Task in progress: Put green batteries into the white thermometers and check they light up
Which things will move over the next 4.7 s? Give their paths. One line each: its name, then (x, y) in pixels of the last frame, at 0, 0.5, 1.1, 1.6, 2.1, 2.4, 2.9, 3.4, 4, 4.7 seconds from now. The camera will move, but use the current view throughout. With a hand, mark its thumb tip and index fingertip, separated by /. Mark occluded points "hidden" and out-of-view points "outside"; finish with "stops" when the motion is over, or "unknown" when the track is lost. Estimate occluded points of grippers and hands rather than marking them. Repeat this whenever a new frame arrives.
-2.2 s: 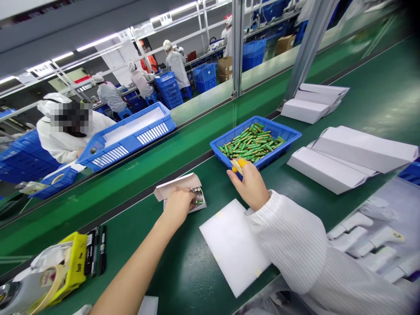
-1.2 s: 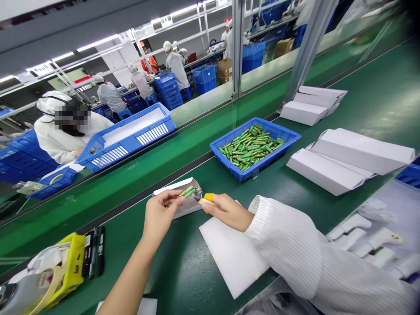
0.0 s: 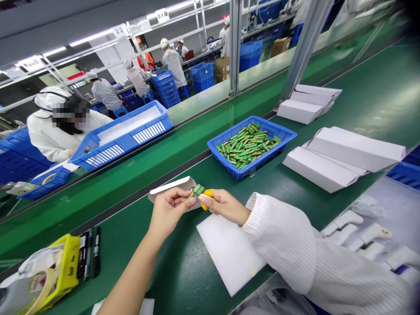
yellow utility knife: (207, 195) (231, 172) (228, 163) (273, 161) (257, 170) (219, 186) (216, 180) (192, 179) (209, 169) (204, 175)
pair of green batteries: (196, 191) (191, 189) (214, 178) hidden hidden hidden hidden hidden hidden hidden
clear plastic wrapper: hidden (219, 194) (219, 194) (219, 194) (219, 194) (219, 194) (212, 195) (185, 192) hidden hidden
left hand: (197, 199)/(192, 196) (191, 194)/(189, 192) (181, 194)/(182, 191) (184, 199)/(189, 200) (179, 201)/(184, 201) (179, 199)/(182, 200) (177, 197)/(178, 194) (182, 196)/(182, 192) (185, 197)/(192, 196) (190, 195)/(194, 194)
right hand: (201, 195)/(207, 206) (224, 171)/(223, 182) (214, 170)/(220, 170) (260, 168)/(269, 168) (246, 179)/(252, 180) (221, 196)/(220, 198) (213, 190)/(215, 191) (184, 193)/(186, 191) (200, 179)/(201, 179) (199, 184)/(199, 186)

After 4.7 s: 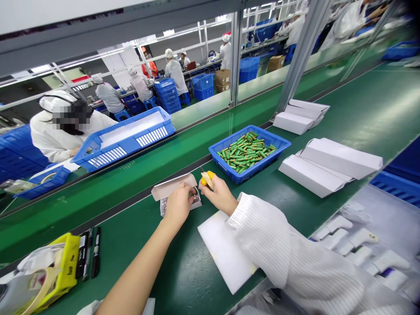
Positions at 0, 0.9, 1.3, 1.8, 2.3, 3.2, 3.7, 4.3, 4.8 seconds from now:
yellow utility knife: (207, 178) (198, 192) (198, 189) (207, 176) (205, 180) (239, 157) (198, 187) (191, 195) (194, 191)
pair of green batteries: (194, 196) (183, 186) (189, 184) (194, 187) (195, 192) (237, 167) hidden hidden hidden
left hand: (192, 197)/(196, 196) (180, 183)/(180, 180) (188, 189)/(185, 185) (193, 191)/(192, 186) (193, 191)/(194, 189) (187, 198)/(187, 194) (171, 180)/(171, 187) (161, 185)/(154, 192) (139, 181)/(137, 193)
right hand: (201, 186)/(202, 187) (190, 193)/(195, 203) (191, 190)/(195, 200) (196, 178)/(202, 182) (197, 191)/(200, 189) (227, 161)/(225, 155) (194, 199)/(187, 194) (191, 204)/(176, 196) (193, 200)/(179, 190)

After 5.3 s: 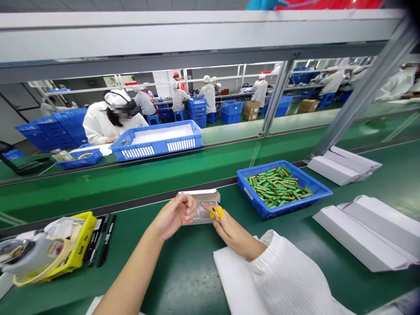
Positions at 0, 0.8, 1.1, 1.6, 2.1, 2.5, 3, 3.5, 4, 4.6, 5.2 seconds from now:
yellow utility knife: (218, 213) (220, 200) (212, 206) (216, 207) (225, 200) (229, 198) (236, 194) (234, 196) stops
clear plastic wrapper: hidden hidden hidden hidden hidden hidden (207, 232) (207, 232) (211, 230) (199, 209) hidden
left hand: (187, 191)/(186, 205) (175, 189)/(176, 191) (182, 199)/(184, 196) (186, 201)/(187, 204) (186, 201)/(187, 204) (186, 201)/(186, 204) (186, 201)/(186, 204) (187, 201)/(181, 193) (212, 242)/(218, 241) (200, 214)/(204, 217) (195, 211)/(204, 212)
right hand: (214, 221)/(204, 204) (212, 207)/(205, 203) (206, 215)/(200, 209) (212, 209)/(204, 200) (212, 209)/(223, 211) (228, 207)/(227, 205) (226, 197)/(222, 189) (223, 199)/(223, 198) (221, 201)/(221, 199) stops

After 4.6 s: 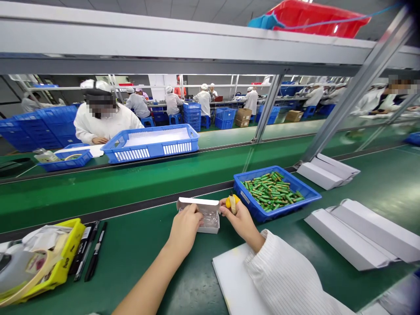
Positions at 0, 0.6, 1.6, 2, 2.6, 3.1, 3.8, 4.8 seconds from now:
yellow utility knife: (232, 201) (231, 202) (230, 203) (226, 206) (223, 211) (223, 211) (222, 210) (219, 213)
left hand: (199, 219)/(202, 222) (194, 216)/(203, 217) (180, 198)/(182, 201) (182, 209)/(183, 208) (180, 220)/(183, 214) (181, 219)/(183, 216) (180, 218)/(183, 215) (179, 222)/(181, 219)
right hand: (220, 206)/(220, 204) (219, 208)/(219, 206) (218, 209)/(218, 208) (215, 218)/(216, 214) (213, 222)/(215, 217) (214, 221)/(215, 217) (214, 225)/(214, 215) (213, 221)/(215, 222)

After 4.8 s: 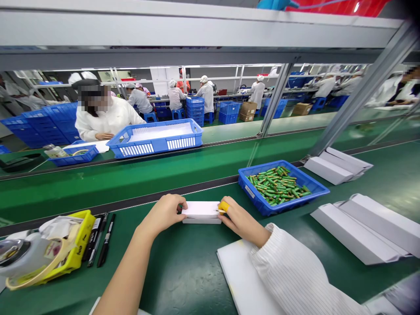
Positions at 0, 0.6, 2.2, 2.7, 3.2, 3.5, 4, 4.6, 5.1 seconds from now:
yellow utility knife: (224, 207) (223, 204) (359, 151) (374, 181) (394, 196) (243, 198) (223, 195) (221, 203) (217, 207)
small white cardboard box: (201, 212) (201, 213) (335, 155) (334, 160) stops
small white cardboard box: (385, 221) (385, 221) (385, 221) (385, 221) (370, 208) (233, 214) (205, 216) (196, 213) (198, 214)
right hand: (218, 214)/(220, 215) (219, 211)/(222, 214) (348, 154)/(353, 150) (356, 187)/(367, 185) (356, 208)/(382, 210) (235, 229)/(239, 210) (215, 207)/(213, 198) (215, 211)/(210, 203) (212, 216)/(208, 208)

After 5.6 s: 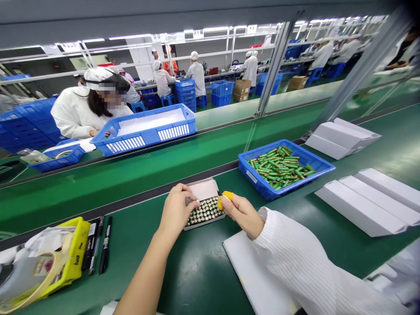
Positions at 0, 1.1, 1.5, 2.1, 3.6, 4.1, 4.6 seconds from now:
yellow utility knife: (226, 198) (246, 236) (265, 275) (253, 240) (266, 226) (246, 279) (266, 257)
pair of green batteries: (191, 207) (218, 245) (236, 291) (235, 269) hidden hidden hidden
pair of green batteries: hidden hidden hidden hidden (201, 208) (229, 257) (240, 263)
left hand: (199, 202)/(198, 203) (220, 261)/(210, 260) (237, 310)/(224, 309) (231, 273)/(242, 270) (198, 209)/(198, 209) (228, 263)/(217, 243) (238, 288)/(231, 286)
right hand: (222, 197)/(226, 211) (238, 240)/(241, 262) (253, 278)/(264, 308) (240, 260)/(235, 258) (262, 231)/(257, 247) (240, 284)/(246, 313) (276, 244)/(272, 263)

